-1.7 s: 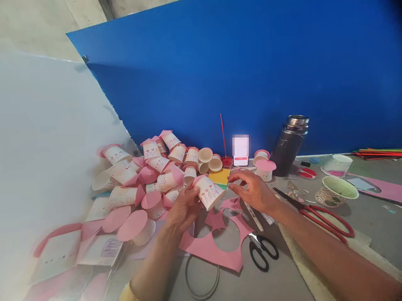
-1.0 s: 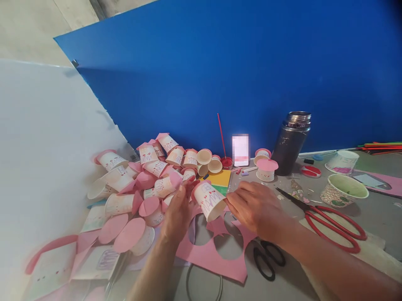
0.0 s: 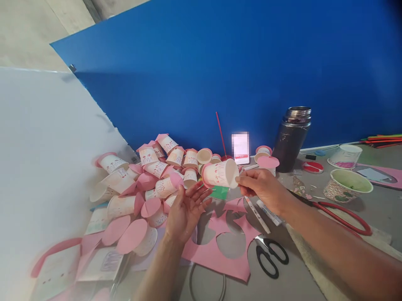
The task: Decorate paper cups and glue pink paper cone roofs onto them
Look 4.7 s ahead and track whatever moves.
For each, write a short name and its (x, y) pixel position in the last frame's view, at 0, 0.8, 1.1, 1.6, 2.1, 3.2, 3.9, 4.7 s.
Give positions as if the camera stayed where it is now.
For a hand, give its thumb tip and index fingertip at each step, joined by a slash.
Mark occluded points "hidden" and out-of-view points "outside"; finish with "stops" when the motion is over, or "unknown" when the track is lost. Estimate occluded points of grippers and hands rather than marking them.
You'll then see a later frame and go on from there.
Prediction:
decorated paper cup with pink roof: (220, 174) (208, 206) (212, 205) (213, 204) (213, 204) (213, 203) stops
left hand: (183, 183)/(199, 185) (195, 190)/(201, 183) (203, 193)/(205, 187) (204, 193)/(207, 187) (204, 193)/(207, 186) (205, 193)/(208, 186) (206, 192)/(208, 186) (198, 190)/(202, 184)
right hand: (235, 180)/(242, 191) (228, 199)/(235, 212) (229, 200)/(236, 211) (231, 197)/(236, 208) (232, 197)/(236, 208) (230, 196)/(236, 207) (231, 196)/(236, 207) (231, 192)/(232, 200)

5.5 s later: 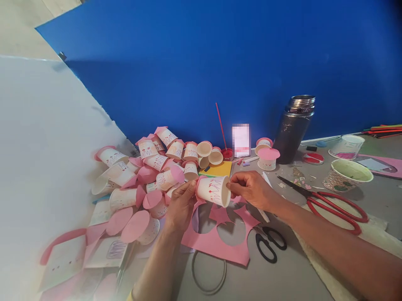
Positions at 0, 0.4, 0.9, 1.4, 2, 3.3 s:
decorated paper cup with pink roof: (213, 190) (221, 171) (216, 178) (208, 173) (211, 179) (199, 152)
left hand: (199, 182)/(205, 182) (202, 181)/(204, 188) (211, 188)/(213, 194) (203, 187)/(206, 187) (206, 189)/(210, 189) (202, 164)/(196, 169)
right hand: (227, 185)/(232, 194) (238, 170)/(241, 178) (224, 188)/(230, 200) (233, 174)/(234, 180) (226, 178)/(227, 186) (234, 167)/(236, 177)

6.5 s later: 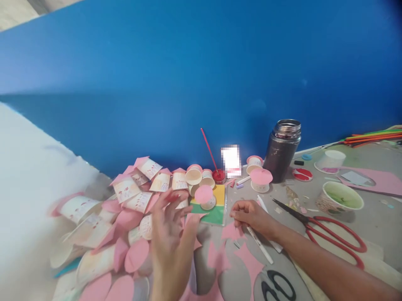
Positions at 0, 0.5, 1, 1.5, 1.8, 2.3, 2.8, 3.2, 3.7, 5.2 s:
decorated paper cup with pink roof: (205, 197) (208, 197) (206, 195) (221, 194) (224, 192) (226, 205) (229, 217) (233, 221) (233, 223) (226, 206)
left hand: (195, 209)/(173, 187) (206, 204)/(200, 178) (205, 196)/(191, 174) (217, 196)/(197, 177) (220, 198)/(202, 177) (220, 205)/(218, 186) (221, 224)/(226, 198) (226, 234)/(229, 207) (227, 237)/(231, 212) (223, 211)/(222, 191)
right hand: (228, 214)/(233, 218) (228, 216)/(233, 220) (229, 214)/(233, 218) (231, 209)/(226, 210) (236, 203)/(236, 207) (240, 205)/(242, 211) (240, 206)/(242, 212) (239, 206)/(245, 212) (239, 207)/(243, 212) (239, 200)/(241, 209)

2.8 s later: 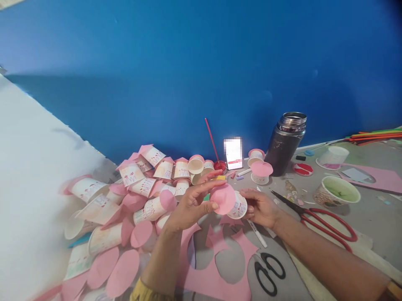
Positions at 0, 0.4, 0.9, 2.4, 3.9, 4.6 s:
decorated paper cup with pink roof: (229, 201) (232, 206) (232, 207) (226, 192) (226, 186) (236, 179)
left hand: (221, 207)/(227, 184) (226, 216)/(230, 192) (226, 218)/(231, 197) (224, 196)/(223, 178) (215, 188)/(214, 174) (230, 195)/(227, 183)
right hand: (240, 194)/(241, 199) (239, 194)/(244, 200) (238, 194)/(242, 199) (239, 188)/(240, 196) (239, 186)/(238, 198) (241, 183)/(243, 186)

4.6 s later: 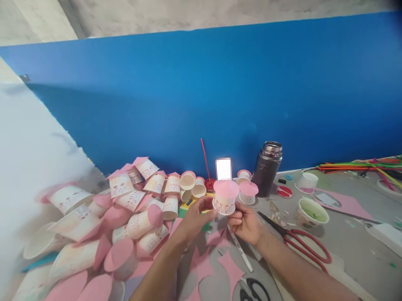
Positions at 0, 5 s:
decorated paper cup with pink roof: (225, 196) (123, 217)

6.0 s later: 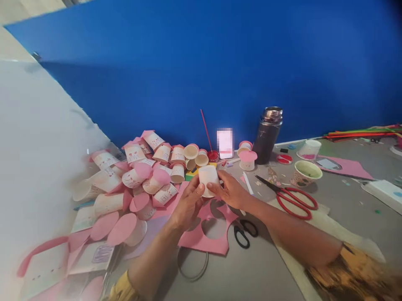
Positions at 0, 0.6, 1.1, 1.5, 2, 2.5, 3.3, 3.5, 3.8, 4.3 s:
plain white paper cup: (209, 180) (195, 187) (200, 190) (201, 194) (200, 194) (201, 194) (206, 198) stops
white marker with pink tip: (232, 203) (232, 203) (232, 203) (227, 198) (224, 198) (237, 177) (198, 206) (195, 207) (190, 209) (190, 209)
left hand: (205, 183)/(208, 173) (190, 180)/(196, 177) (194, 184)/(202, 182) (195, 186)/(208, 186) (195, 186)/(207, 186) (195, 186)/(210, 188) (200, 189)/(210, 192) stops
right hand: (206, 182)/(205, 179) (255, 181)/(256, 186) (244, 187)/(244, 191) (238, 201)/(232, 204) (232, 202)/(230, 204) (245, 175)/(248, 175) (222, 202)/(224, 202) (221, 204)/(223, 205) (219, 207)/(220, 209) (219, 205)/(220, 208)

